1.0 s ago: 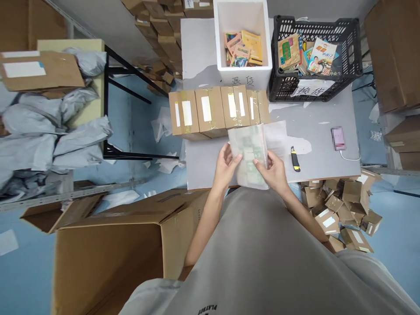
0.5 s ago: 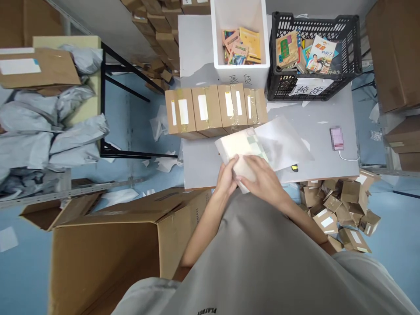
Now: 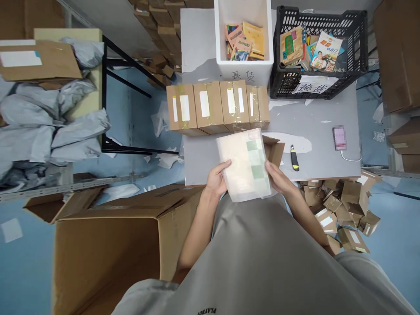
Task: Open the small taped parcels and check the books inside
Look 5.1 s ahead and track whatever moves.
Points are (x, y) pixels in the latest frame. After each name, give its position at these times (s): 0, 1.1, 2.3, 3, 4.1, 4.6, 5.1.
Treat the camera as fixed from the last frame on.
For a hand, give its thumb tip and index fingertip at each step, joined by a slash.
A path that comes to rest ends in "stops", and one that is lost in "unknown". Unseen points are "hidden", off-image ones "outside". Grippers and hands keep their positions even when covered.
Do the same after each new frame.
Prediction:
green checkered book: (245, 165) (225, 162) (270, 157) (256, 157) (248, 168) (273, 164) (314, 145)
white foam wrapping sheet: (245, 166) (259, 146) (235, 147) (229, 144) stops
left hand: (232, 160)/(239, 158) (215, 151)/(218, 148) (218, 146)/(210, 137) (234, 156)/(234, 153) (237, 180)/(239, 167) (269, 165)/(267, 159) (317, 166)/(313, 151)

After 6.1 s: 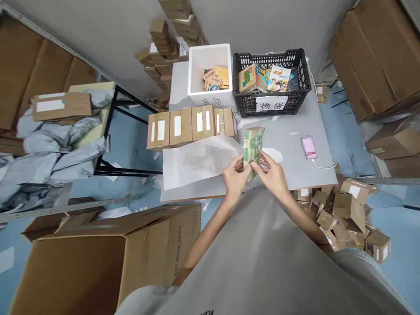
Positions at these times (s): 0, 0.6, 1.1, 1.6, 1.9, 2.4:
green checkered book: (253, 149) (256, 161) (250, 153) (257, 165) (255, 166) (256, 151)
left hand: (254, 162)/(248, 155) (247, 160)/(251, 156) (249, 163)/(245, 160) (245, 165)/(245, 159) (247, 167)/(244, 162) (259, 173)/(257, 162)
right hand: (251, 163)/(254, 153) (263, 161)/(259, 159) (250, 169)/(252, 156) (264, 165)/(260, 159) (265, 163)/(265, 156) (253, 167)/(257, 158)

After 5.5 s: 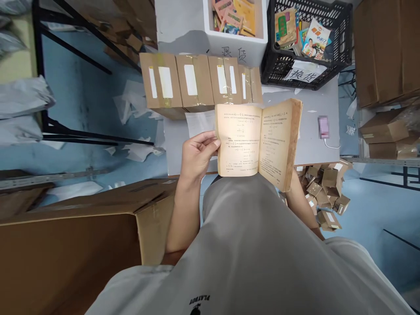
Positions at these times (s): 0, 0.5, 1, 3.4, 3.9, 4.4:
green checkered book: (259, 142) (222, 143) (224, 139) (262, 129) (254, 130) (252, 125)
left hand: (225, 140)/(220, 134) (198, 140)/(198, 133) (212, 137)/(213, 130) (242, 126)/(234, 123) (242, 129)/(237, 125) (246, 126)/(242, 125)

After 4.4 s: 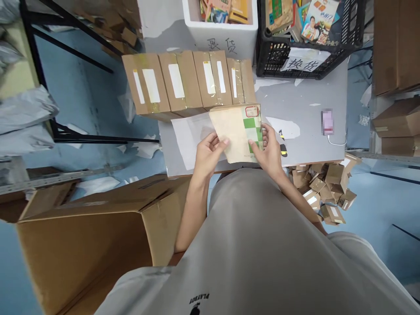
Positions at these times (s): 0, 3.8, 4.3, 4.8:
green checkered book: (238, 133) (251, 134) (245, 135) (245, 132)
left hand: (228, 137)/(228, 132) (245, 149)/(246, 125) (263, 162)/(258, 144) (253, 160)/(250, 154)

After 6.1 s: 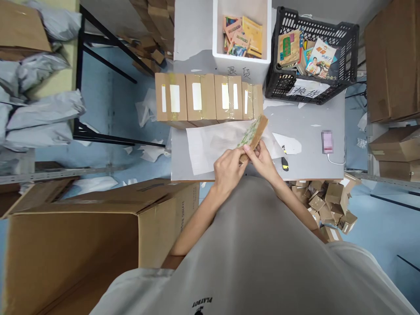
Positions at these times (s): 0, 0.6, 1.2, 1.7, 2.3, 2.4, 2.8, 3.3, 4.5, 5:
green checkered book: (253, 137) (243, 145) (243, 140) (255, 133) (246, 151) (246, 151) (248, 152) (243, 146) (282, 122) (299, 82)
left hand: (248, 157)/(246, 155) (236, 153)/(233, 148) (240, 149)/(236, 142) (254, 164)/(253, 152) (237, 151)/(239, 142) (237, 152)/(237, 140) (238, 156)/(230, 156) (234, 135)/(234, 138) (293, 112)/(282, 112) (320, 83)/(309, 79)
right hand: (247, 144)/(249, 139) (255, 148)/(249, 142) (253, 147)/(260, 129) (246, 147)/(251, 146) (256, 152)/(252, 145) (255, 155)/(253, 143) (258, 154)/(258, 146) (254, 143)/(250, 139) (309, 120)/(297, 116) (326, 84)/(320, 83)

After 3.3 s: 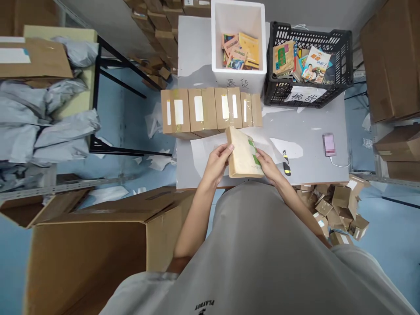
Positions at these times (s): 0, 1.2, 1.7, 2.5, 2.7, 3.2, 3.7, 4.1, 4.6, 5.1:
green checkered book: (244, 153) (281, 128) (296, 88) (321, 64) stops
white foam wrapping sheet: (209, 149) (209, 149) (209, 149) (233, 150) (231, 149) (237, 139) (221, 153) (224, 159) (240, 149) (240, 154)
small opened cardboard box: hidden (260, 157) (260, 157) (260, 157) (260, 157) (260, 157) (260, 157) (260, 157) (260, 157) (240, 156)
left hand: (233, 144)/(233, 147) (290, 119)/(280, 119) (315, 89)/(304, 85) (215, 161)/(202, 157) (217, 166)/(196, 159) (200, 155)/(201, 155) (215, 149)/(210, 152) (217, 148)/(218, 140) (230, 150)/(236, 145) (214, 150)/(209, 143)
right hand: (253, 151)/(250, 147) (306, 126)/(295, 121) (322, 90)/(316, 88) (283, 151)/(280, 150) (273, 151)/(271, 144) (276, 130)/(272, 126) (212, 156)/(207, 146) (222, 171)/(227, 136) (247, 151)/(245, 149) (253, 154)/(254, 146)

